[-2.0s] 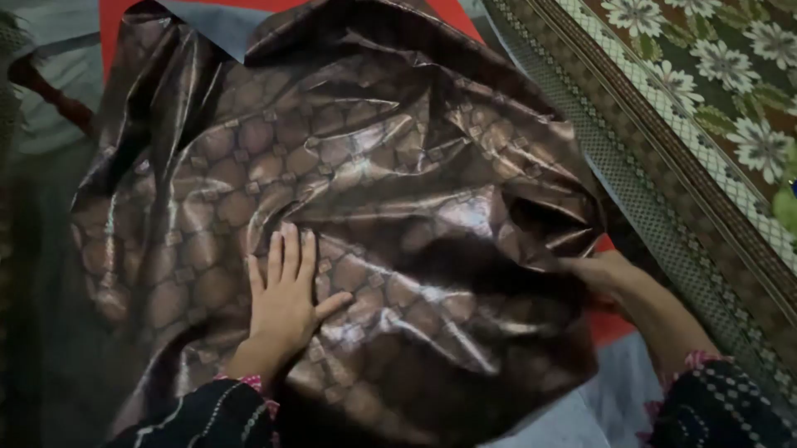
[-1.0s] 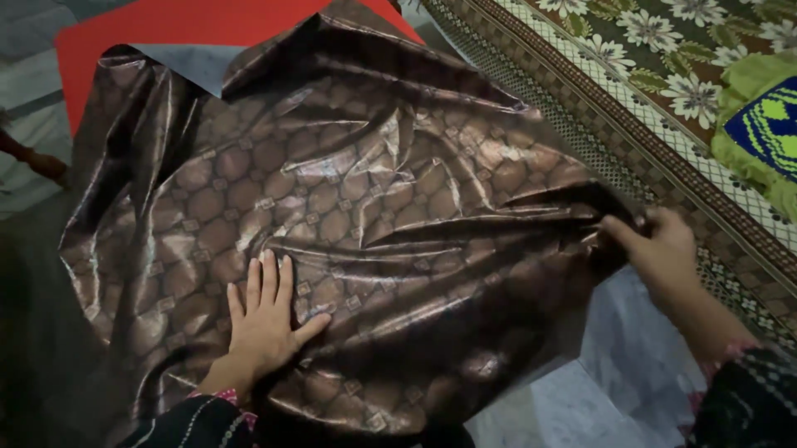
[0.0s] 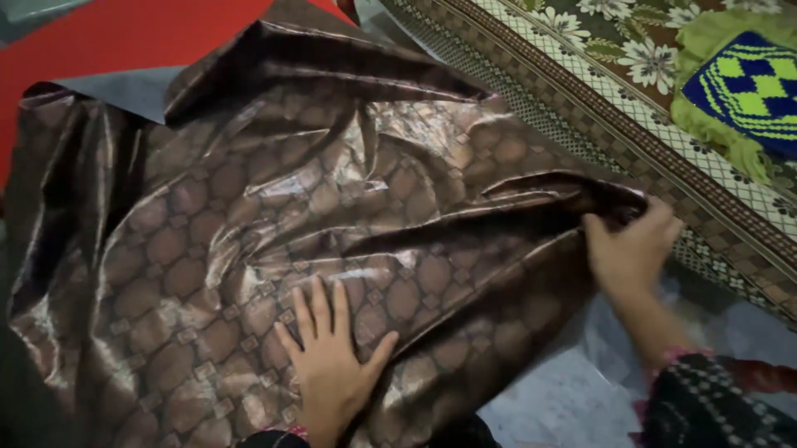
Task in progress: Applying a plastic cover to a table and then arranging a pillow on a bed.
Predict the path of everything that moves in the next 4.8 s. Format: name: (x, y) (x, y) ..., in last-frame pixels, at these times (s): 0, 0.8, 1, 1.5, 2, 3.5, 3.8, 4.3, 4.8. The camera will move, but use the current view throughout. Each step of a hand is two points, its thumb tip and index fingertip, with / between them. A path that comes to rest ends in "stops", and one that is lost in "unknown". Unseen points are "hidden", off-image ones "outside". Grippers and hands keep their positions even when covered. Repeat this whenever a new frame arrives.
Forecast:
brown patterned plastic table cover: (299, 224) (288, 204) (277, 189) (272, 191) (273, 222) (280, 216) stops
left hand: (393, 334)/(336, 281) (336, 274)/(266, 229) (321, 252)/(248, 211) (315, 246)/(243, 211) (416, 319)/(364, 261) (423, 337)/(375, 268) stops
right hand: (592, 217)/(649, 199) (397, 238)/(438, 173) (382, 219)/(420, 156) (441, 186)/(448, 163) (528, 262)/(586, 250) (601, 220)/(639, 214) (601, 222)/(604, 233) (616, 225)/(621, 223) (616, 233)/(646, 203)

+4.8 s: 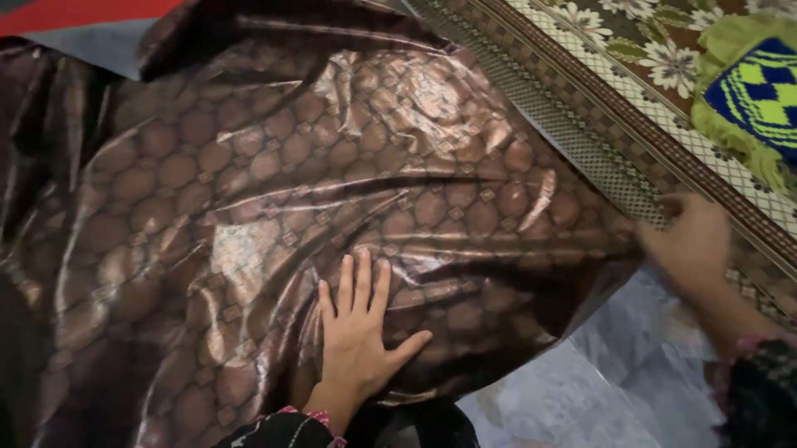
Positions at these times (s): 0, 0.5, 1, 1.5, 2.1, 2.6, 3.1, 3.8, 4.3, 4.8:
brown patterned plastic table cover: (286, 199) (288, 213) (291, 216) (298, 213) (255, 235) (249, 220) (260, 209) (241, 210) (230, 218) (198, 236)
left hand: (428, 333)/(383, 262) (299, 333)/(232, 296) (295, 323)/(231, 289) (297, 310)/(237, 271) (26, 389)/(1, 379) (73, 324)/(40, 342) (46, 312)/(27, 321) outside (73, 380)/(94, 379) outside
right hand: (627, 233)/(658, 205) (405, 287)/(437, 217) (396, 278)/(432, 212) (394, 274)/(433, 210) (288, 305)/(290, 248) (223, 303)/(208, 268) (208, 314)/(184, 277) (205, 315)/(181, 278) (208, 314)/(186, 277) (209, 316)/(189, 280)

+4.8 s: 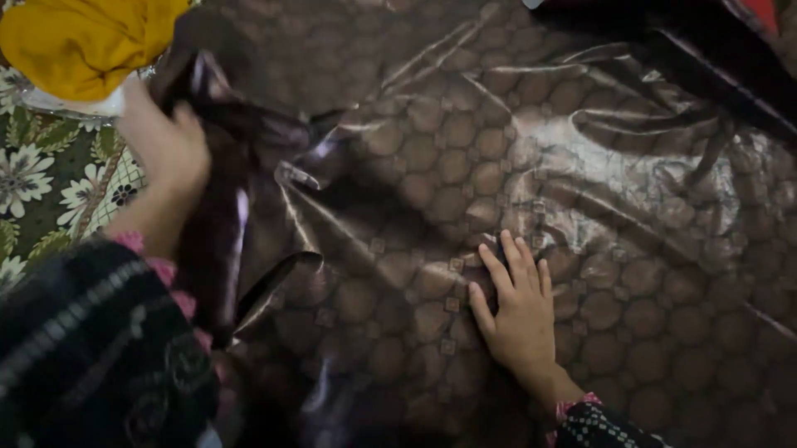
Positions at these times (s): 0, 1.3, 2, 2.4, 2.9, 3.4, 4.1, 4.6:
brown patterned plastic table cover: (486, 199) (558, 258) (590, 294) (596, 289) (545, 280) (546, 272) (544, 275) (557, 273)
left hand: (183, 110)/(151, 84) (401, 335)/(368, 280) (430, 393)/(396, 345) (514, 434)/(456, 373) (547, 433)/(494, 357) (454, 368)/(398, 315) (453, 381)/(394, 321) (480, 375)/(422, 316)
right hand: (473, 288)/(485, 247) (544, 353)/(585, 312) (612, 414)/(667, 378) (642, 435)/(685, 385) (660, 441)/(703, 395) (655, 441)/(701, 399) (663, 444)/(717, 402) outside/(756, 412)

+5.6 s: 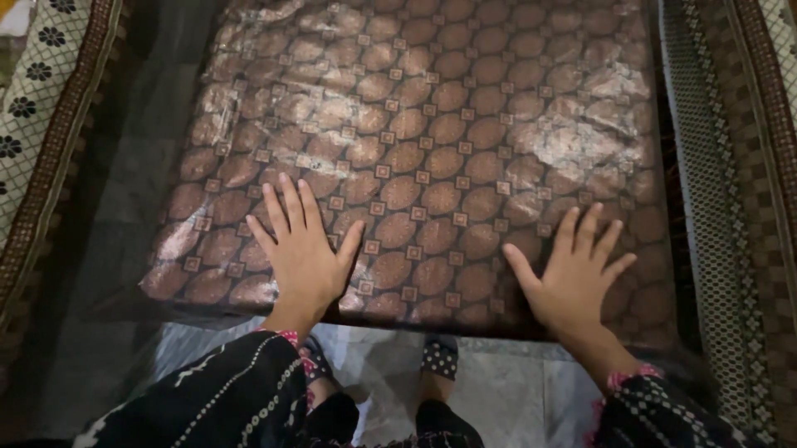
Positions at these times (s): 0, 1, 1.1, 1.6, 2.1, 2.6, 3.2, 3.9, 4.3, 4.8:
brown patterned plastic table cover: (423, 131) (433, 128) (432, 128) (433, 123) (432, 119) (434, 116) (435, 121) (415, 112) (413, 108) (410, 104)
left hand: (358, 224)/(298, 182) (367, 221)/(308, 177) (370, 219)/(313, 175) (379, 207)/(320, 162) (384, 196)/(325, 150) (384, 192)/(330, 147) (280, 198)/(218, 165) (258, 205)/(205, 171) (266, 206)/(233, 165) (268, 200)/(233, 159)
right hand: (510, 250)/(579, 210) (497, 241)/(557, 193) (499, 237)/(561, 189) (509, 227)/(571, 179) (517, 219)/(581, 173) (520, 215)/(583, 169) (532, 205)/(590, 166) (399, 225)/(446, 183) (399, 225)/(445, 184) (402, 217)/(448, 172)

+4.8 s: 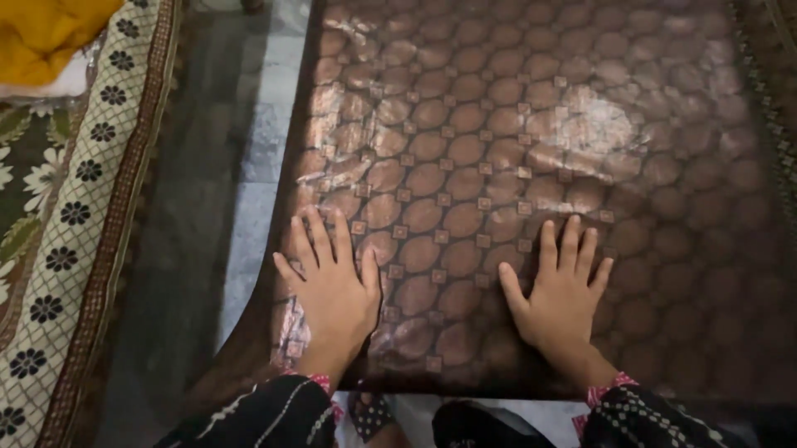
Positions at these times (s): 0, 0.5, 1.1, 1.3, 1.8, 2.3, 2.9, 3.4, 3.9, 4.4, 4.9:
brown patterned plastic table cover: (523, 156) (528, 157) (528, 158) (526, 156) (527, 157) (517, 162) (510, 178) (509, 181) (507, 177) stops
left hand: (371, 252)/(336, 211) (372, 250)/(340, 210) (373, 246)/(341, 205) (374, 245)/(342, 204) (377, 246)/(342, 207) (425, 285)/(389, 236) (426, 282)/(391, 234) stops
right hand: (505, 267)/(553, 221) (505, 265)/(554, 220) (504, 263)/(552, 221) (504, 263)/(551, 220) (506, 263)/(553, 221) (525, 284)/(561, 236) (548, 299)/(585, 251) stops

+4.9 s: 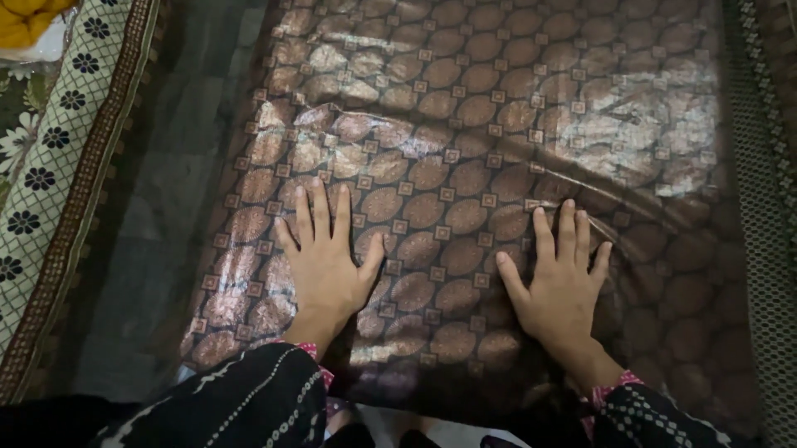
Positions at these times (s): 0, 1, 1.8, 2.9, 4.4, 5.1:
brown patterned plastic table cover: (483, 149) (468, 143) (439, 138) stops
left hand: (377, 238)/(340, 187) (377, 242)/(338, 189) (519, 220)/(520, 175) (697, 163)/(688, 119) (729, 102)/(703, 76) outside
right hand: (503, 258)/(543, 210) (496, 262)/(545, 205) (663, 268)/(685, 232) outside (755, 73)/(744, 51) outside

